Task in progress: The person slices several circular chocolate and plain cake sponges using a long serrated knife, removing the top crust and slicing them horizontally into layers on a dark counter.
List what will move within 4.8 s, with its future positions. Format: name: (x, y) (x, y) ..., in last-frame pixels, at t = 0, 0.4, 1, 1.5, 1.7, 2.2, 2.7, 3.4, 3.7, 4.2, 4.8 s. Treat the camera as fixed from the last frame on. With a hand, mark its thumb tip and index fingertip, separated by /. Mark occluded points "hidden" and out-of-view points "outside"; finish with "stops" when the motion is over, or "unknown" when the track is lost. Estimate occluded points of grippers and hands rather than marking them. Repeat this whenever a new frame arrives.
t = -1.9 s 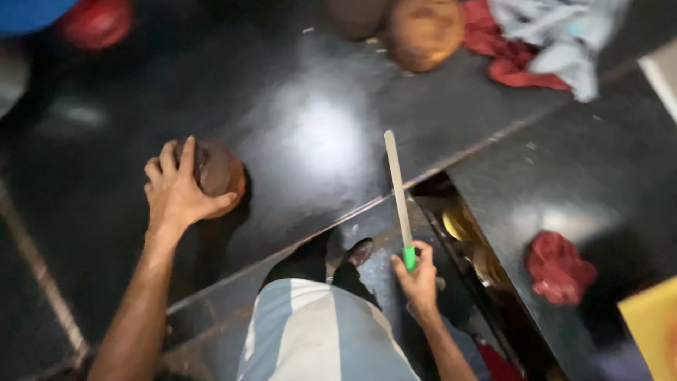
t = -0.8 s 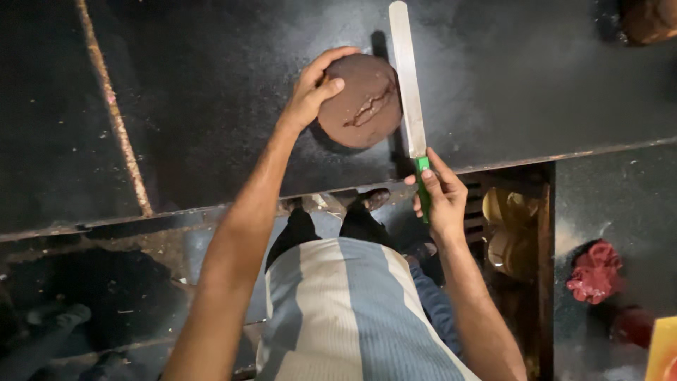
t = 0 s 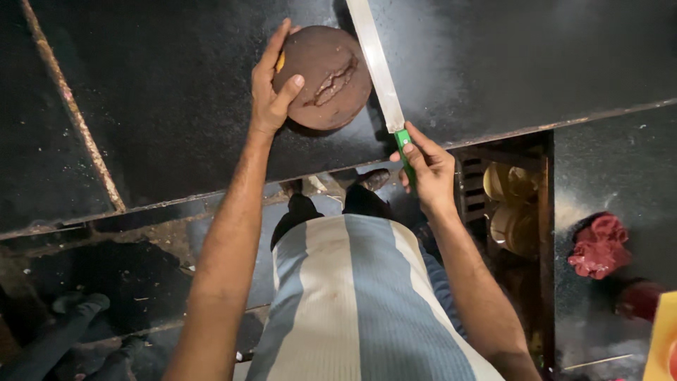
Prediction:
long serrated knife with green handle: (385, 85) (384, 93) (360, 88) (355, 121) (348, 124) (339, 132) (325, 138) (395, 108) (383, 67) (386, 90) (378, 98)
round sponge cake, pale inside: (324, 78) (321, 75) (322, 80) (323, 79) (326, 84) (329, 86) (330, 94) (327, 85) (322, 75) (324, 71) (332, 72)
left hand: (302, 80)/(286, 26) (305, 74)/(294, 28) (303, 76)/(297, 36) (300, 73)/(288, 27) (308, 80)/(280, 23) (315, 128)/(282, 85) (325, 153)/(284, 103) (293, 106)/(262, 80) (307, 89)/(274, 59) (307, 85)/(273, 55) (318, 88)/(284, 56)
right hand: (407, 147)/(407, 124) (404, 154)/(406, 132) (381, 137)/(381, 117) (376, 170)/(376, 149) (367, 157)/(366, 139) (354, 155)/(353, 137) (354, 177)/(352, 158) (412, 168)/(413, 147) (402, 116)/(403, 97) (407, 154)/(408, 133) (392, 141)/(394, 120)

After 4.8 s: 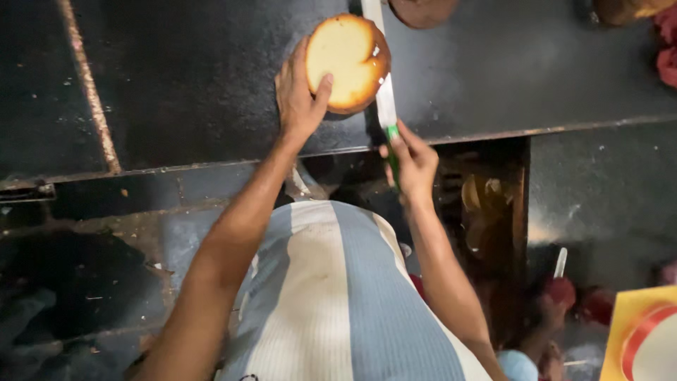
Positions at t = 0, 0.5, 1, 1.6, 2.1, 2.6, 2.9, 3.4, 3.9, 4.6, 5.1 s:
long serrated knife with green handle: (385, 95) (371, 108) (401, 94) (352, 110) (354, 103) (327, 93) (324, 85) (322, 97) (319, 102) (328, 108) (309, 116)
round sponge cake, pale inside: (347, 64) (348, 64) (338, 72) (215, 58) (203, 57) (262, 80) (266, 77) (267, 77) (268, 78) (289, 78) (277, 74)
crescent-shaped cake trimming: hidden hidden (386, 72) (400, 75) stops
left hand: (330, 77)/(304, 39) (331, 82)/(304, 43) (333, 93)/(294, 69) (210, 59)/(173, 1) (213, 84)/(177, 42) (287, 72)/(267, 18) (294, 75)/(275, 20) (294, 74)/(276, 20) (294, 72)/(273, 19) (259, 60)/(235, 18) (247, 66)/(237, 32)
right hand: (394, 137)/(397, 119) (380, 148)/(384, 129) (400, 149)/(404, 130) (372, 170)/(372, 150) (373, 163)/(378, 146) (346, 154)/(350, 136) (346, 148)/(348, 131) (341, 162)/(344, 145) (338, 161)/(340, 144) (339, 141)/(343, 123) (324, 142)/(326, 125)

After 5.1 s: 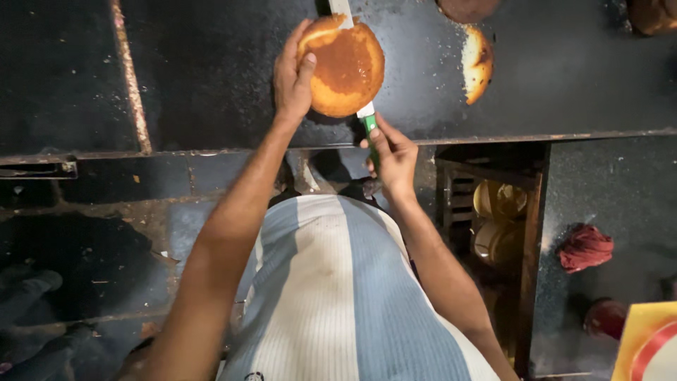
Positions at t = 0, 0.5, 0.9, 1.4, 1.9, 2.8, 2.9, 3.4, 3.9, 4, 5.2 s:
long serrated knife with green handle: (364, 109) (357, 123) (347, 115) (343, 122) (471, 55) (520, 15) (491, 29) (449, 62) (436, 93) (435, 65) (405, 101)
round sponge cake, pale inside: (341, 66) (343, 69) (354, 76) (355, 63) (331, 40) outside (381, 8) (404, 44) (405, 46) (404, 45) (414, 47)
thin golden crust sheet: hidden hidden hidden hidden outside outside (476, 44) stops
left hand: (315, 56)/(308, 22) (315, 57)/(304, 24) (327, 70)/(308, 32) (334, 120)/(302, 67) (311, 57)/(281, 56) outside outside (377, 93)/(363, 15) (377, 94)/(363, 22) (377, 94)/(363, 21) (383, 92)/(371, 22)
right hand: (378, 135)/(379, 119) (370, 156)/(371, 139) (364, 163)/(366, 146) (361, 177)/(363, 158) (471, 97)/(476, 81) (509, 89)/(521, 72) (486, 100)/(494, 87) (446, 124)/(451, 112) (439, 151)/(442, 140) (436, 123)/(440, 112) (406, 151)/(410, 139)

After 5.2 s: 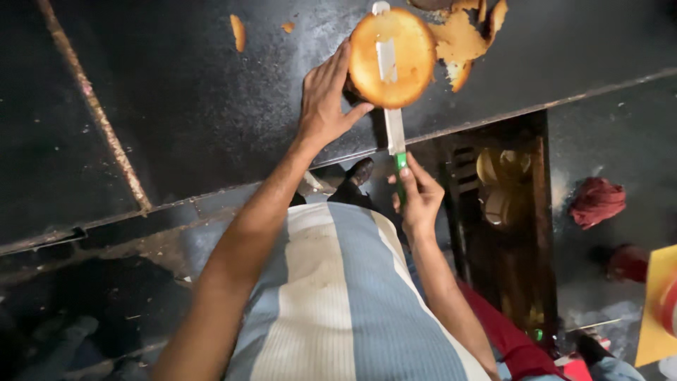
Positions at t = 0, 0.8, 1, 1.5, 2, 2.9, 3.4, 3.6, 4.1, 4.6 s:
long serrated knife with green handle: (392, 114) (365, 98) (393, 77) (422, 65) (350, 92) (305, 84) (390, 114) (359, 112) (346, 106) (341, 119)
round sponge cake, pale inside: (391, 58) (392, 52) (384, 50) (335, 5) (135, 87) (76, 179) (284, 116) (295, 106) (309, 106) (303, 104)
left hand: (368, 109)/(341, 44) (359, 102)/(340, 39) (358, 105)/(332, 47) (335, 45)/outside (114, 103)/(96, 53) (27, 204)/(37, 163) (280, 128)/(245, 79) (305, 80)/(279, 38) (311, 81)/(297, 45) (307, 71)/(282, 43)
right hand: (402, 167)/(405, 152) (379, 160)/(381, 142) (403, 143)/(401, 128) (430, 128)/(441, 107) (372, 171)/(385, 139) (331, 145)/(340, 147) (399, 193)/(400, 176) (383, 182)/(382, 157) (368, 163)/(363, 140) (362, 165)/(360, 142)

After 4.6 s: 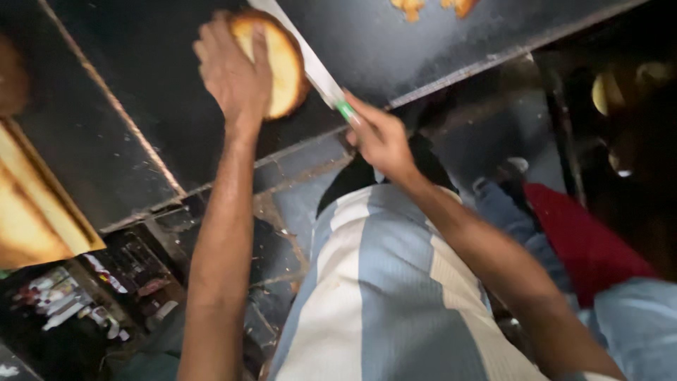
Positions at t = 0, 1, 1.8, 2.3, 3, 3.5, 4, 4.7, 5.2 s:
long serrated knife with green handle: (315, 70) (344, 111) (303, 88) (330, 145) (388, 54) (386, 40) (374, 61) (386, 90) (366, 95)
round sponge cake, pale inside: (264, 66) (284, 53) (289, 18) (326, 37) (306, 45) (327, 45) (315, 51) (329, 59) (314, 46)
round pale cake layer: hidden hidden hidden (327, 25) (196, 22) stops
left hand: (262, 27)/(227, 5) (239, 32)/(221, 32) (243, 68)/(236, 32) (305, 0)/outside (308, 22)/outside (351, 33)/outside (328, 23)/outside (313, 36)/(288, 37) (287, 38)/(253, 31)
right hand: (353, 117)/(346, 90) (379, 148)/(372, 123) (353, 133)/(347, 111) (406, 194)/(398, 174) (406, 128)/(406, 108) (396, 112)/(395, 91) (385, 118)/(385, 96) (397, 124)/(391, 104) (389, 132)/(386, 110)

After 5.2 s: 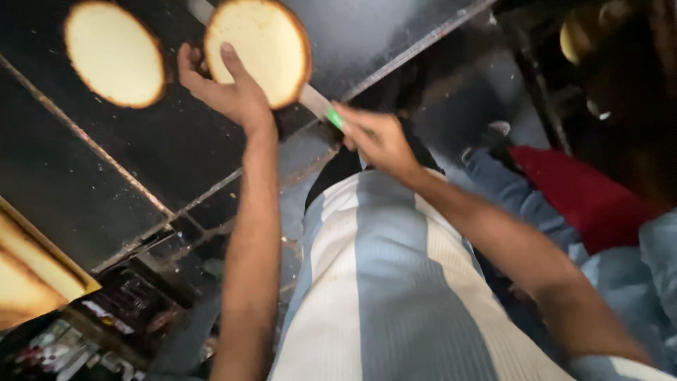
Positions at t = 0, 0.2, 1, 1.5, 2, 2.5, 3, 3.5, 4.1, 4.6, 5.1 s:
long serrated knife with green handle: (309, 95) (321, 95) (283, 26) outside outside outside outside outside outside outside (242, 123)
round sponge cake, pale inside: (257, 53) (283, 42) outside outside outside outside outside outside outside hidden hidden
round golden-brown cake: hidden hidden hidden outside outside outside outside outside hidden (169, 57) (180, 218)
left hand: (226, 50)/(190, 50) (259, 59)/(220, 50) (240, 40)/(200, 19) outside outside/(95, 3) outside outside outside outside (168, 93)/(176, 80) (168, 248)/(166, 215)
right hand: (348, 127)/(341, 104) (366, 132)/(358, 112) (379, 81)/(375, 53) outside outside outside outside outside outside outside (293, 124)/(291, 104)

